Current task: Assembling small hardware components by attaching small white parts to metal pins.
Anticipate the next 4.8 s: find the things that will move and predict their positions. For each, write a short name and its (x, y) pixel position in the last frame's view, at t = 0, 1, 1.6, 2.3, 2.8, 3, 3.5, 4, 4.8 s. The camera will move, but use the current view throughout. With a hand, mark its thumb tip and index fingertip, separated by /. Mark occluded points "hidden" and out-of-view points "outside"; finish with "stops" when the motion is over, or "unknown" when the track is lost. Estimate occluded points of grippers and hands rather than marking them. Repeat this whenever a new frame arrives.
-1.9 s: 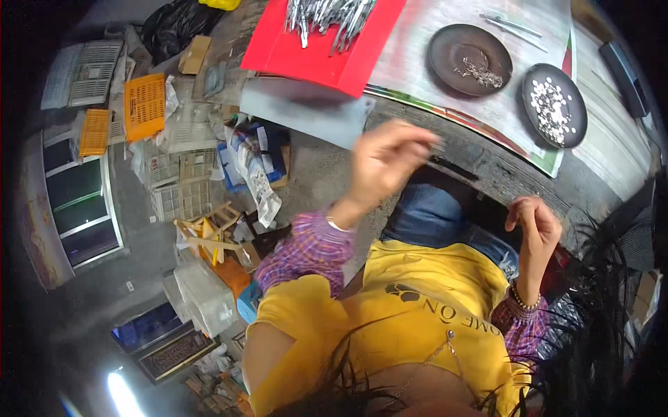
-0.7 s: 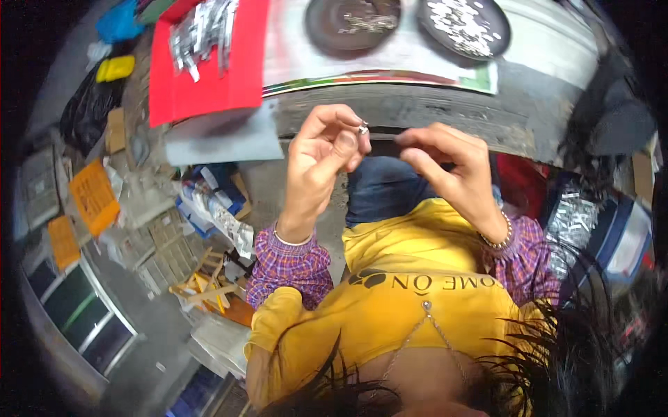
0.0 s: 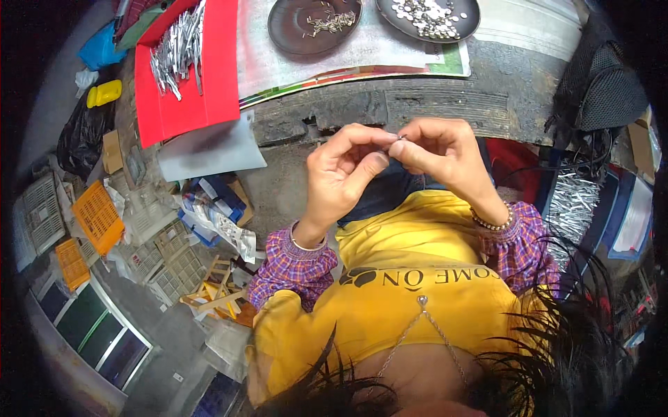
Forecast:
slim silver metal clip: (398, 141) (479, 150) (457, 166) (567, 197) hidden hidden hidden hidden hidden
slim silver metal clip: hidden hidden hidden hidden hidden hidden hidden (181, 56) (385, 123)
left hand: (383, 155)/(387, 138) (411, 176)/(425, 149) (415, 174)/(430, 150) (421, 170)/(437, 154) (337, 124)/(345, 101) (194, 76)/(194, 63) (201, 37)/(192, 37) (177, 48)/(172, 47) (372, 130)/(383, 112)
right hand: (397, 150)/(398, 147) (488, 156)/(478, 156) (467, 178)/(467, 165) (581, 201)/(579, 190) (577, 63)/(573, 59) (586, 90)/(584, 78) (537, 181)/(554, 168) (497, 187)/(492, 168) (404, 151)/(393, 108)

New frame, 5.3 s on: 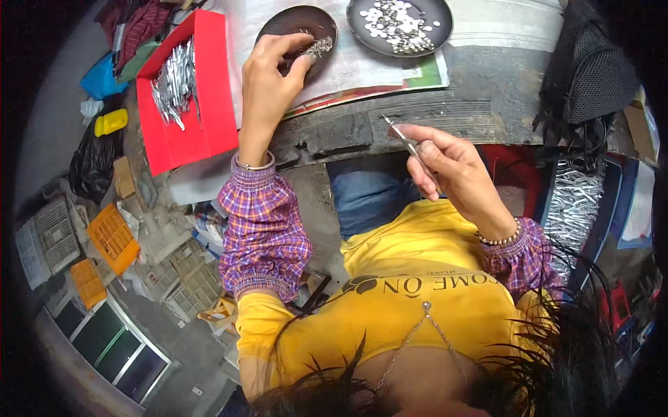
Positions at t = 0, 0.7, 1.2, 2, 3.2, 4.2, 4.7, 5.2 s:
slim silver metal clip: (411, 149) (414, 143) (409, 135) (407, 132) (401, 138) (377, 116) (397, 110) (403, 124)
left hand: (308, 57)/(307, 40) (301, 53)/(300, 49) (372, 102)/(371, 99) (380, 121)/(381, 117) (382, 125)/(382, 111) (375, 123)/(371, 111) (389, 128)/(389, 109) (392, 137)/(399, 117)
right hand: (422, 144)/(398, 132) (424, 145)/(400, 134) (420, 143)/(400, 122) (416, 149)/(403, 119) (417, 155)/(398, 132) (447, 53)/(434, 38) (448, 94)/(437, 84) (416, 124)/(413, 108)

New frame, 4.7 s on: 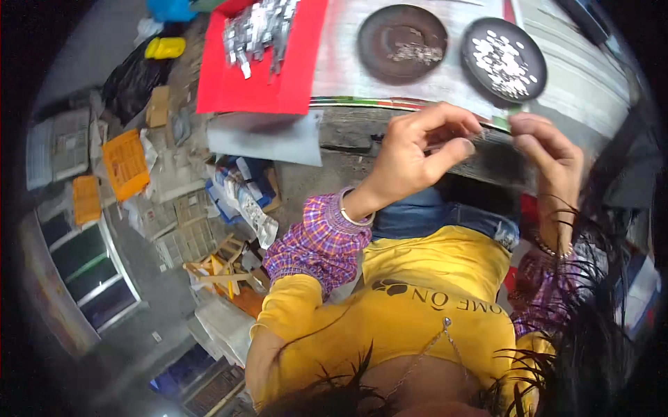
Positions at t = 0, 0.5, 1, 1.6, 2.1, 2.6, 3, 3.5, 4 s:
slim silver metal clip: (480, 136) (477, 149) (476, 155) (475, 162) (481, 160) (479, 159) (485, 151) (477, 151) (470, 153)
left hand: (467, 148)/(473, 132) (464, 157)/(477, 142) (467, 159)/(481, 144) (470, 166)/(481, 150) (470, 165)/(484, 149) (471, 163)/(481, 147) (474, 162)/(481, 145) (469, 160)/(476, 142) (469, 159)/(473, 141)
right hand: (521, 137)/(515, 126) (488, 153)/(488, 138) (491, 158)/(489, 136) (492, 158)/(488, 140) (497, 159)/(489, 155) (498, 155)/(484, 158) (505, 153)/(503, 139) (501, 170)/(509, 135) (495, 184)/(501, 134)

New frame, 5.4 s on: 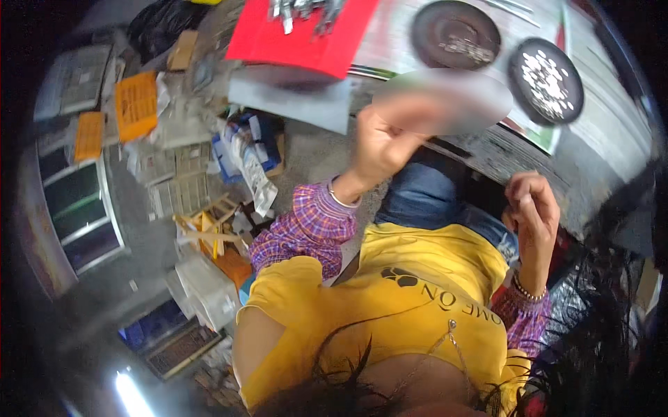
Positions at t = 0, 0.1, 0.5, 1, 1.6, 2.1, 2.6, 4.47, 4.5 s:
slim silver metal clip: hidden hidden hidden (320, 98) (471, 169) (491, 187) hidden hidden hidden
left hand: (434, 124)/(442, 115) (352, 104)/(356, 102) (317, 96)/(312, 97) (313, 99)/(315, 99) (461, 177)/(473, 159) (471, 191)/(484, 178) (481, 212)/(492, 212) (285, 19)/(285, 15) (287, 17)/(288, 12)
right hand: (525, 191)/(519, 193) (512, 196)/(508, 202) (488, 205)/(480, 206) (480, 204)/(469, 198) (484, 179)/(487, 172) (499, 199)/(497, 187) (577, 319)/(580, 308) (493, 229)/(484, 213) (492, 227)/(483, 212)

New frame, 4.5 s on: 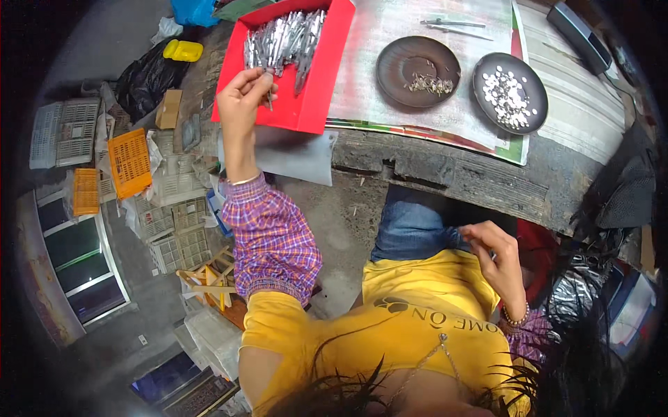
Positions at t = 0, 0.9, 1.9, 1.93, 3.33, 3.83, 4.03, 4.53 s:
slim silver metal clip: (269, 90) (481, 233) (480, 218) (479, 218) (480, 211) (481, 207) stops
left hand: (267, 76)/(267, 71) (398, 83)/(402, 73) (425, 85)/(424, 81) (425, 85)/(424, 80) (473, 197)/(472, 189) (474, 193)/(478, 177) stops
right hand: (478, 242)/(467, 230) (501, 211)/(489, 212) (483, 225)/(466, 214) (482, 226)/(465, 213) (483, 220)/(473, 197) (480, 224)/(476, 200) stops

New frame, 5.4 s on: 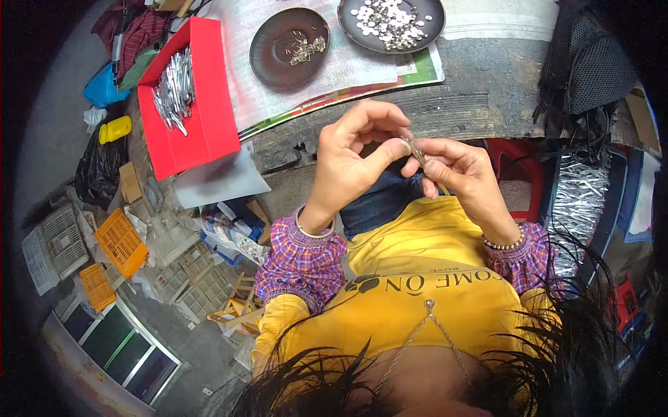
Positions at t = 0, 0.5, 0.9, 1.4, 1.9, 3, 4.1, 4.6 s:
slim silver metal clip: (416, 153) (417, 154) (417, 156) (416, 155) (413, 151) (383, 108) (404, 126) (401, 124)
left hand: (403, 143)/(401, 120) (402, 144)/(398, 124) (405, 147)/(401, 128) (402, 144)/(400, 124) (402, 144)/(404, 133) (381, 127)/(378, 103) (391, 140)/(398, 119) (391, 138)/(398, 115)
right hand: (425, 161)/(409, 144) (426, 165)/(410, 148) (425, 166)/(410, 150) (424, 167)/(410, 149) (429, 163)/(415, 146) (435, 62)/(428, 47) (411, 128)/(408, 119) (413, 124)/(410, 116)

